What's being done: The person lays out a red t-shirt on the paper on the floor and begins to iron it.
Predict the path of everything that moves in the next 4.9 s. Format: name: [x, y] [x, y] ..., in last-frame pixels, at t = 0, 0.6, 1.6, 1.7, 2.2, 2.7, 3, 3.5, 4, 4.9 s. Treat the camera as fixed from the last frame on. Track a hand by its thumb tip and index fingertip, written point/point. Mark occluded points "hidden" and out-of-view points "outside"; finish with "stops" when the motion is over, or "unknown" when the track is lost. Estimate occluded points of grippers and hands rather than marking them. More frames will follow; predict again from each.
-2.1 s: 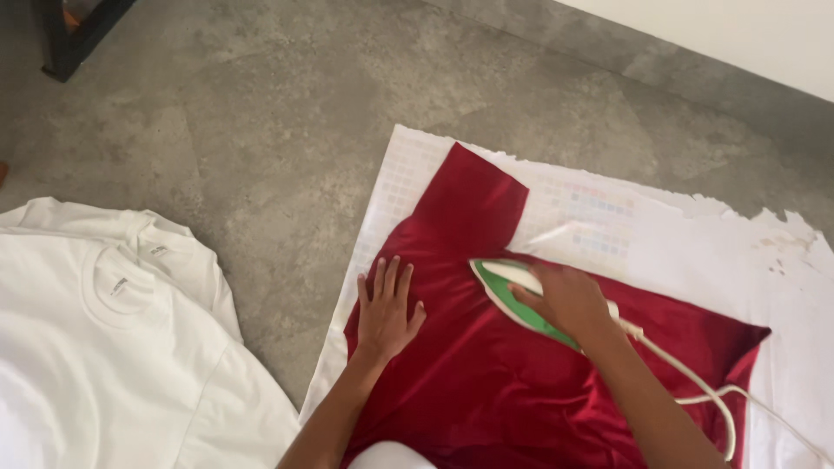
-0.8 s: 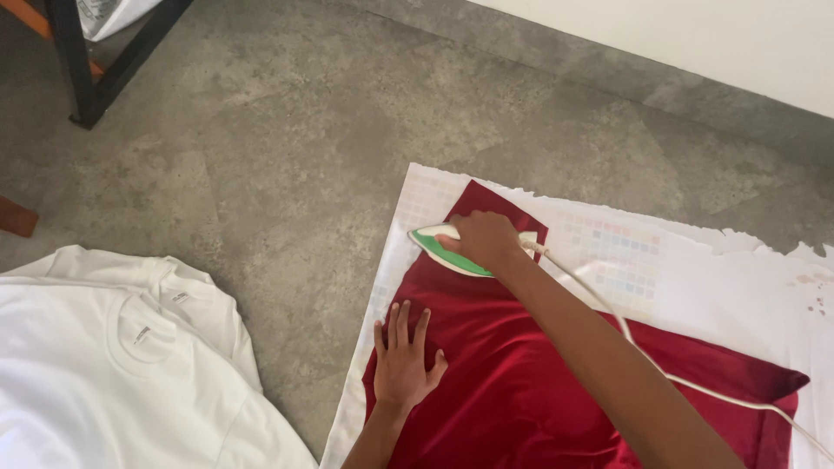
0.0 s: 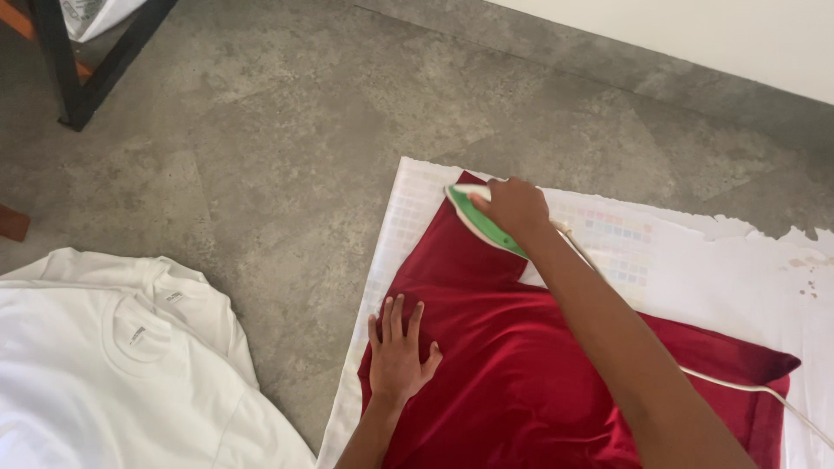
green and white iron: [495, 221] [500, 217] [488, 235] [480, 239] [494, 222] [500, 264] [526, 246] [632, 392] [661, 412] [685, 401]
left hand: [434, 343]/[420, 304] [435, 342]/[420, 303] [435, 342]/[420, 303] [434, 343]/[419, 304] [435, 343]/[421, 304] [433, 344]/[421, 303] [432, 343]/[420, 303] [428, 337]/[420, 293] [468, 274]/[463, 244] [531, 163]/[522, 167]
right hand: [471, 195]/[495, 196] [478, 205]/[497, 198] [465, 215]/[495, 221] [457, 227]/[480, 223] [469, 201]/[495, 202] [472, 266]/[492, 254] [500, 230]/[525, 226] [599, 386]/[619, 373] [628, 381]/[654, 385] [651, 389]/[671, 374]

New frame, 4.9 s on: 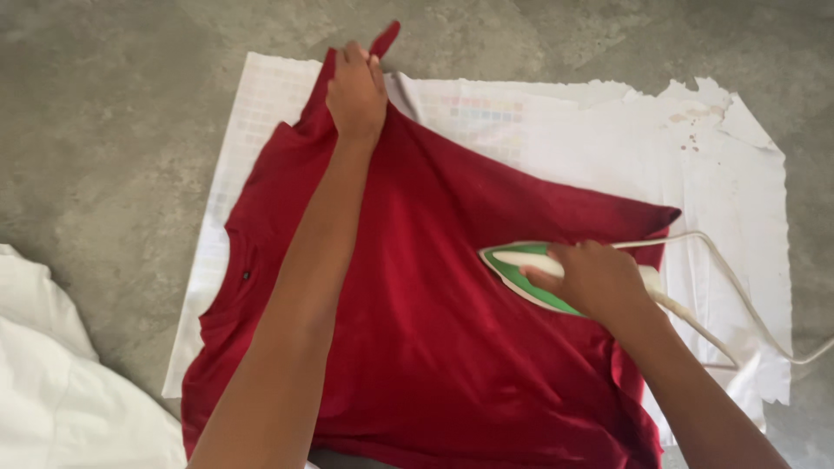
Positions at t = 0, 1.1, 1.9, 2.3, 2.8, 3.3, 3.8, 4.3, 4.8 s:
green and white iron: [560, 279] [791, 283] outside [811, 338] [717, 309] [579, 272] [550, 293] [589, 285] [561, 271]
red t-shirt: [424, 300] [421, 272] [471, 245] [457, 245] [446, 255] [430, 272] stops
left hand: [373, 57]/[367, 64] [614, 273]/[635, 244] [720, 119]/[724, 114] [649, 203]/[656, 203] [632, 408]/[637, 393] [669, 457]/[668, 458] [419, 318]/[427, 305] [308, 294]/[315, 256] [304, 294]/[301, 249]
right hand: [523, 272]/[551, 256] [777, 244]/[802, 254] outside [805, 306]/[820, 341] [690, 290]/[711, 283] [543, 274]/[565, 255] [517, 290]/[539, 276] [558, 290]/[582, 273] [532, 260]/[549, 253]

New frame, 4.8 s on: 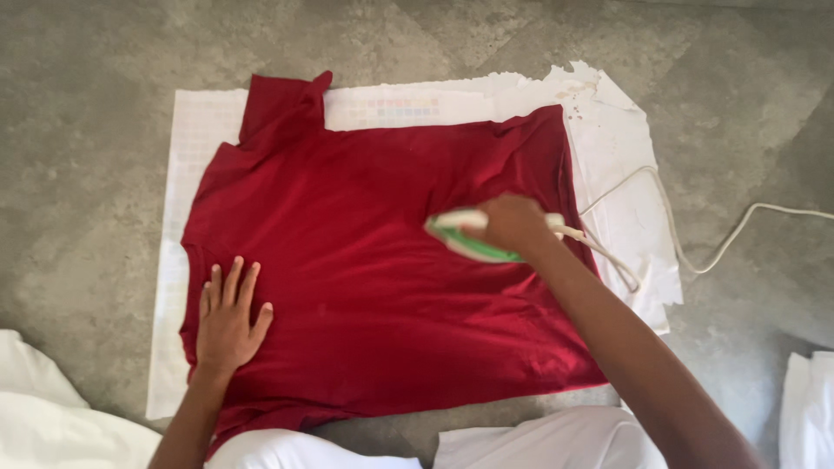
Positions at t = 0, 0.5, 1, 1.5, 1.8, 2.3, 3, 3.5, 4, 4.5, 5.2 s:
green and white iron: [491, 234] [530, 195] [533, 219] [422, 261] [425, 216] [359, 244] [289, 244] [411, 292] [234, 317] [208, 317] [211, 287]
left hand: [269, 306]/[257, 266] [265, 304]/[247, 265] [264, 304]/[247, 263] [260, 304]/[236, 263] [259, 307]/[233, 266] [255, 307]/[223, 269] [247, 307]/[214, 275] [214, 364]/[197, 328] [211, 378]/[200, 359] [210, 377]/[203, 368] [219, 374]/[214, 367]
right hand: [465, 230]/[480, 222] [506, 181]/[534, 181] [505, 207]/[538, 210] [386, 277]/[411, 259] [386, 194]/[427, 193] [314, 237]/[358, 226] [238, 237]/[286, 226] [371, 275]/[411, 269] [187, 335]/[235, 298] [185, 348]/[209, 311] [171, 297]/[208, 272]

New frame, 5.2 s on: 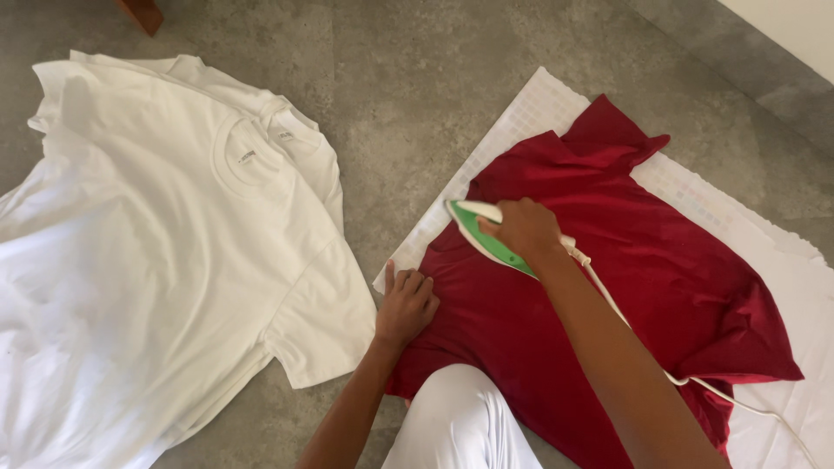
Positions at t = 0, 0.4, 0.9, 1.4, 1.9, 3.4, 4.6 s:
green and white iron: [503, 237] [517, 234] [506, 212] [504, 217] [505, 268] [765, 453] [735, 440]
red t-shirt: [586, 297] [586, 297] [586, 297] [586, 297] [586, 297] [586, 297] [607, 285]
left hand: [430, 293]/[429, 285] [430, 294]/[429, 285] [427, 293]/[427, 285] [428, 293]/[428, 284] [429, 292]/[429, 284] [438, 285]/[423, 283] outside
right hand: [479, 224]/[501, 223] [495, 210]/[523, 215] [490, 180]/[515, 193] [483, 187]/[507, 197] [482, 264]/[499, 259] [738, 425]/[760, 443] [700, 423]/[722, 441]

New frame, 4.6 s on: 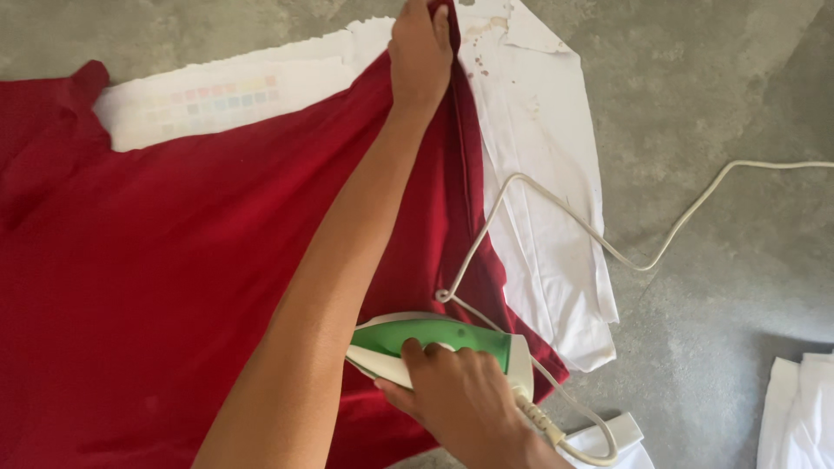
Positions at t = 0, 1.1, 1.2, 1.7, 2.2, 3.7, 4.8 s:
green and white iron: [437, 354] [445, 273] [438, 274] [423, 289] [336, 344] [355, 368] [426, 375]
red t-shirt: [228, 293] [209, 340] [214, 346] [221, 327] [265, 325] [273, 327] [273, 327]
left hand: [440, 8]/[436, 3] [525, 375]/[500, 333] [532, 367]/[527, 361] [541, 337]/[530, 339] [623, 387]/[611, 381] [231, 354]/[202, 279] [207, 361]/[179, 301]
right hand: [379, 384]/[424, 370] [403, 276]/[445, 253] [397, 280]/[429, 251] [389, 300]/[412, 265] [301, 377]/[334, 339] [314, 389]/[348, 346] [375, 385]/[423, 356]

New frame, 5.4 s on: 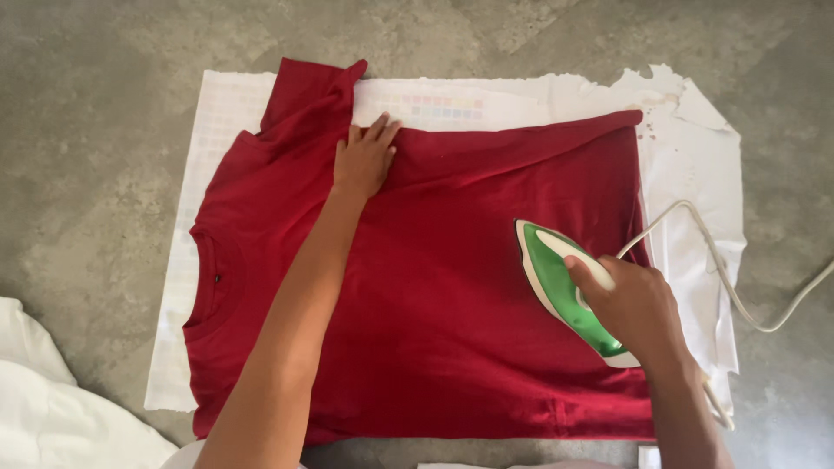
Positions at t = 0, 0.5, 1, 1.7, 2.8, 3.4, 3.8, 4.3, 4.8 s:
green and white iron: [579, 289] [543, 310] [521, 309] [532, 305] [573, 349] [621, 345] [613, 328] [602, 327] [477, 313]
red t-shirt: [417, 274] [429, 257] [418, 204] [415, 222] [415, 222] [394, 209] [398, 207] [412, 210] [412, 210]
left hand: [390, 152]/[394, 130] [386, 73]/[381, 76] [399, 66]/[398, 51] [359, 290]/[354, 252] [480, 271]/[492, 249] [625, 223]/[621, 221] [648, 207]/[650, 204] [566, 237]/[582, 217] [279, 346]/[275, 304]
right hand: [564, 263]/[595, 304] [532, 300]/[553, 313] [481, 318]/[530, 332] [493, 304]/[519, 288] [532, 365]/[558, 349] [579, 362]/[611, 354] [567, 344]/[590, 330] [560, 338]/[585, 323] [438, 321]/[467, 305]

